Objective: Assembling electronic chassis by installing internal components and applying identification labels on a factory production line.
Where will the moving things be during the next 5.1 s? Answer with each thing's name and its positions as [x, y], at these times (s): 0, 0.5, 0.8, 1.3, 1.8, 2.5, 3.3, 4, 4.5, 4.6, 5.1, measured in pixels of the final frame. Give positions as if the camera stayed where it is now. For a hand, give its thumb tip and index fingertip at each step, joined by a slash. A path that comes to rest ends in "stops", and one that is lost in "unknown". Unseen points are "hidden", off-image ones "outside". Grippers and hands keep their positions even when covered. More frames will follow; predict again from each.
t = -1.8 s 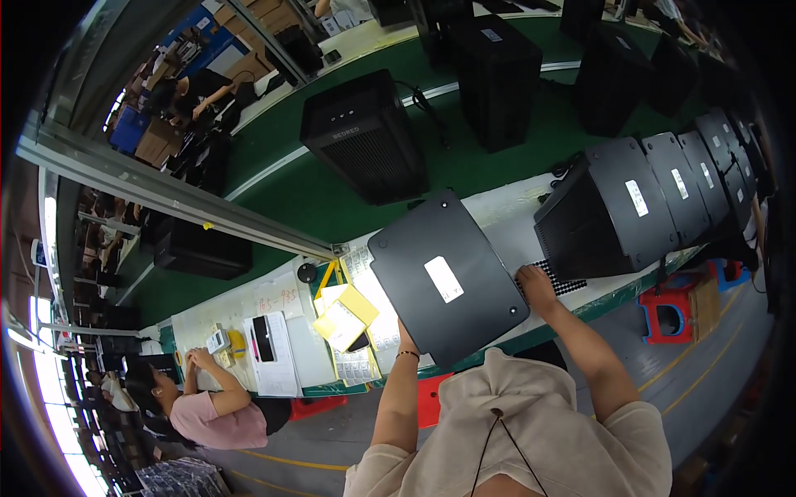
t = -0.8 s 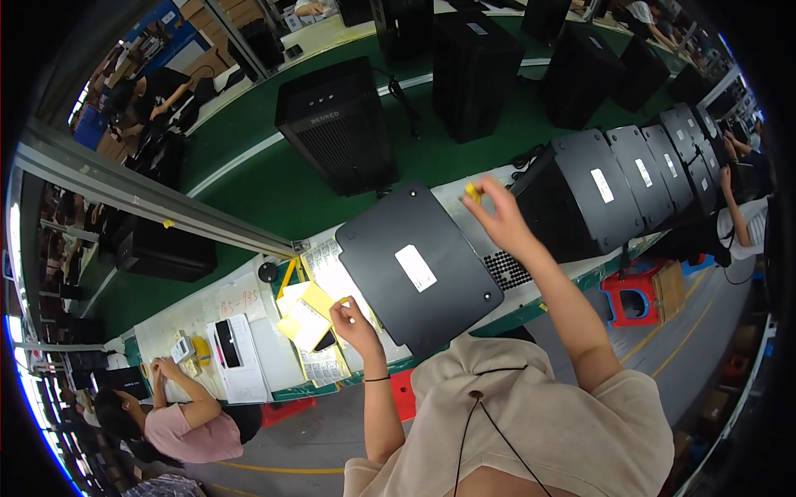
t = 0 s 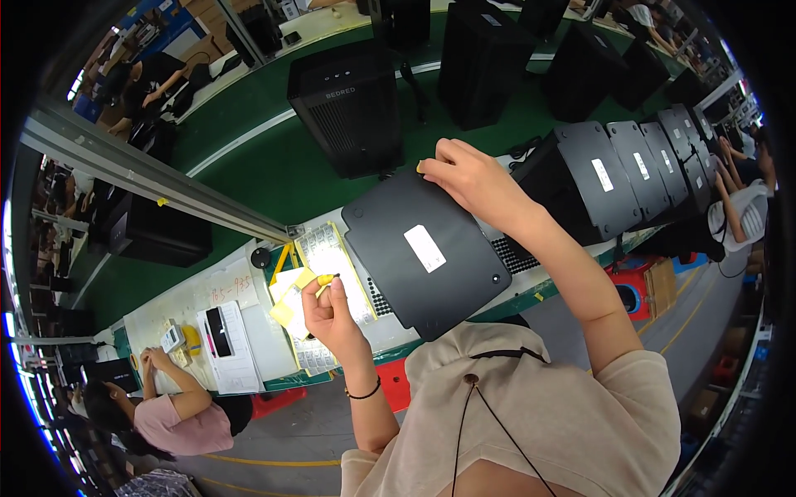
black chassis: [425, 252] [425, 252] [425, 252] [425, 252] [425, 252] [425, 252] [421, 250] [415, 248] [323, 199] [288, 170] [299, 152]
left hand: [334, 282]/[330, 278] [338, 222]/[331, 223] [341, 220]/[334, 219] [347, 214]/[345, 217] [340, 293]/[335, 281] [396, 340]/[372, 330] [418, 328]/[418, 319] [428, 316]/[358, 294] [298, 245]/[249, 230] [281, 232]/[225, 214] [294, 198]/[248, 176]
right hand: [434, 180]/[431, 172] [412, 173]/[416, 149] [410, 176]/[412, 152] [410, 174]/[415, 154] [487, 229]/[490, 213] [495, 296]/[502, 285] [485, 273]/[486, 236] [467, 235]/[470, 185] [305, 135]/[316, 114] [292, 116]/[308, 87] [316, 112]/[324, 89]

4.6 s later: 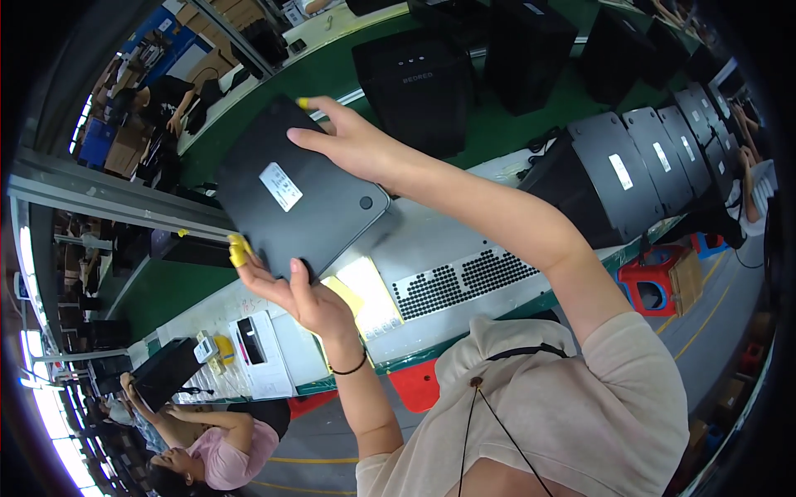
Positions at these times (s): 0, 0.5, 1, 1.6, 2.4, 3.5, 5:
black chassis: [298, 193] [312, 168] [311, 134] stops
black chassis: [417, 93] [417, 93] [414, 81] [447, 131] [446, 195] [481, 242] [446, 262]
yellow sheet of silver labels: [327, 311] [327, 311] [327, 311] [327, 311] [327, 311] [327, 311] [434, 349]
left hand: [293, 262]/[239, 246] [308, 217]/[262, 199] [267, 147]/[241, 143] [407, 169]/[435, 164] [389, 224]/[408, 218] [459, 321]/[410, 285] [463, 442]/[426, 415]
right hand: [292, 144]/[307, 108] [321, 129]/[327, 103] [442, 38]/[467, 22] [524, 112]/[513, 106] [502, 213]/[503, 200] [505, 206]/[494, 206] [457, 402]/[451, 420]

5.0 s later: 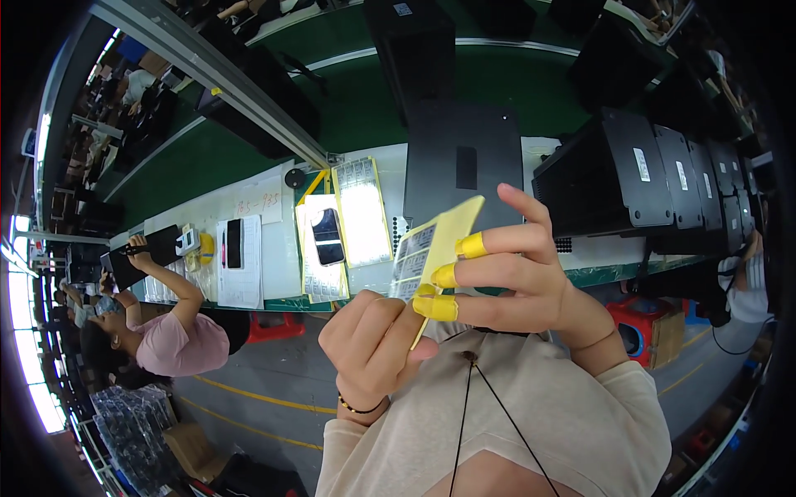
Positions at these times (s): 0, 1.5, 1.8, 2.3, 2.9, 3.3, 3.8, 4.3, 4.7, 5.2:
black chassis: [464, 168] [464, 168] [464, 168] [464, 168] [464, 168] [464, 168] [457, 189] [455, 194] [456, 196] [465, 179]
yellow sheet of silver labels: [429, 258] [306, 243] [313, 242] [309, 239] [329, 237] [348, 258] stops
left hand: [448, 338]/[409, 305] [236, 243]/[261, 218] [240, 238]/[263, 216] [236, 239]/[259, 214] [268, 228]/[293, 215] [316, 258]/[304, 262] [407, 259]/[405, 254] [401, 251]/[398, 246] [402, 251]/[398, 244] [380, 211]/[374, 210]
right hand: [448, 298]/[439, 310] [482, 166]/[491, 124] [482, 166]/[489, 123] [479, 166]/[485, 126] [479, 136]/[478, 109] [517, 214]/[516, 205] [512, 240]/[509, 231] [512, 235]/[506, 230] [530, 146]/[536, 144] [509, 119]/[515, 115]

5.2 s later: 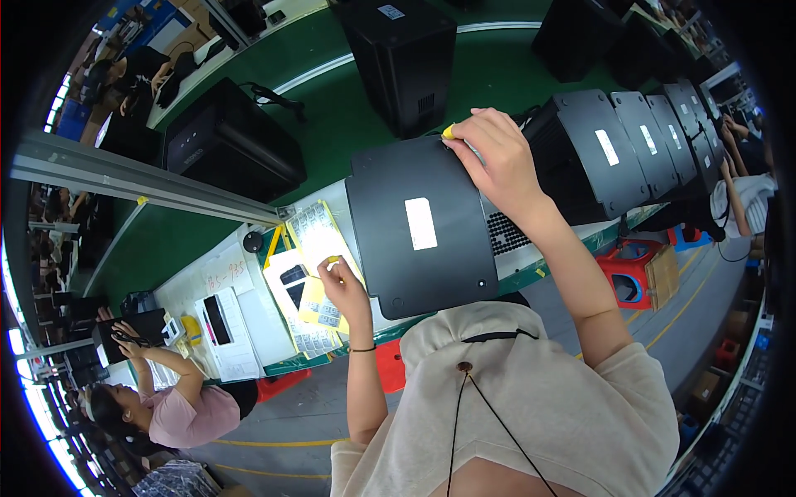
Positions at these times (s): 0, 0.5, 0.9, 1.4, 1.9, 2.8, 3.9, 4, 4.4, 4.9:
black chassis: [420, 226] [421, 226] [422, 226] [423, 224] [426, 228] [426, 228] [413, 206] [396, 183] [366, 79] [351, 59]
left hand: [344, 261]/[338, 261] [339, 234]/[329, 231] [353, 184]/[346, 181] [358, 164]/[358, 164] [357, 209]/[351, 183] [379, 322]/[349, 299] [357, 274]/[314, 246] [340, 272]/[297, 245] [330, 287]/[298, 273] [335, 271]/[318, 257]
right hand: [452, 144]/[458, 138] [450, 150]/[455, 122] [452, 144]/[445, 120] [447, 142]/[442, 122] [468, 177]/[473, 160] [484, 305]/[487, 289] [428, 163]/[435, 141] [405, 121]/[408, 110] [380, 29]/[382, 24] [366, 5]/[366, 4]

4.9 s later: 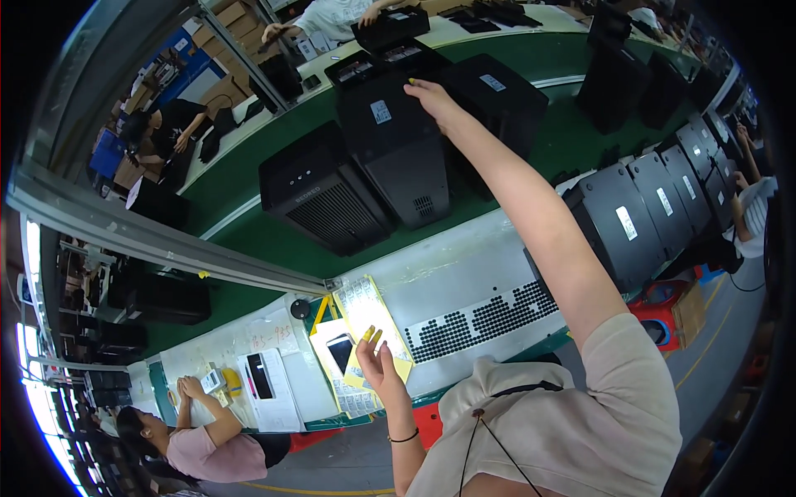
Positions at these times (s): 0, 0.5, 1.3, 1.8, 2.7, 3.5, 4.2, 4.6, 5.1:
black chassis: [396, 147] [406, 141] [411, 130] [411, 130] hidden hidden hidden hidden hidden
black chassis: [325, 190] [325, 190] [380, 217] [413, 270] [432, 299] [415, 307] stops
yellow sheet of silver labels: [373, 370] [373, 370] [373, 370] [373, 370] [373, 370] [384, 364] [442, 459] [433, 423] [475, 395]
left hand: [385, 347]/[370, 334] [300, 229]/[285, 228] [330, 286]/[342, 266] [379, 303]/[401, 293] [461, 369]/[387, 324] [362, 378]/[347, 375] [427, 445]/[421, 447] [414, 413]/[408, 419] [464, 404]/[453, 405]
right hand: [404, 86]/[403, 83] [420, 101]/[430, 93] [445, 171]/[430, 182] [458, 247]/[463, 242] [467, 222]/[444, 236] [521, 269]/[513, 271] [442, 436]/[434, 434] [470, 421]/[470, 420] [414, 296]/[399, 265]

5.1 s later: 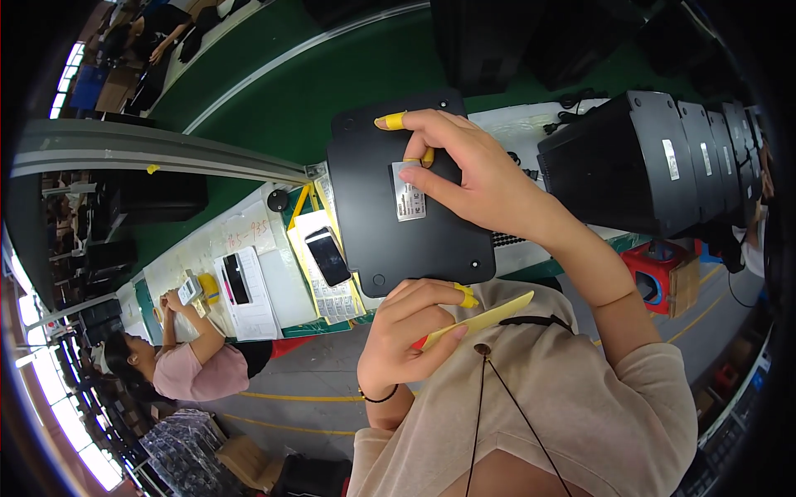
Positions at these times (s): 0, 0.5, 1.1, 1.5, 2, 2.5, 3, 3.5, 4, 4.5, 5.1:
black chassis: [410, 194] [410, 194] [410, 194] [410, 194] [411, 191] [457, 166] [431, 165] [425, 169] [456, 172] stops
yellow sheet of silver labels: [476, 321] [474, 313] [471, 315] [471, 322] [341, 291] [399, 282] [406, 270] stops
left hand: [461, 331]/[448, 332] [462, 334]/[448, 334] [462, 334]/[447, 335] [460, 343]/[446, 341] [303, 295]/[309, 280] [381, 262]/[373, 255] [428, 238]/[425, 230] [420, 237]/[410, 225] [349, 170]/[340, 169] [361, 118]/[361, 118] [366, 179]/[355, 156]
right hand: [409, 178]/[391, 134] [407, 179]/[387, 128] [405, 179]/[384, 137] [402, 178]/[381, 142] [452, 173]/[461, 122] [493, 124]/[482, 97] [516, 217]/[514, 210] [518, 219]/[515, 211] [516, 220]/[517, 217] [519, 225]/[522, 221] [481, 89]/[488, 82]

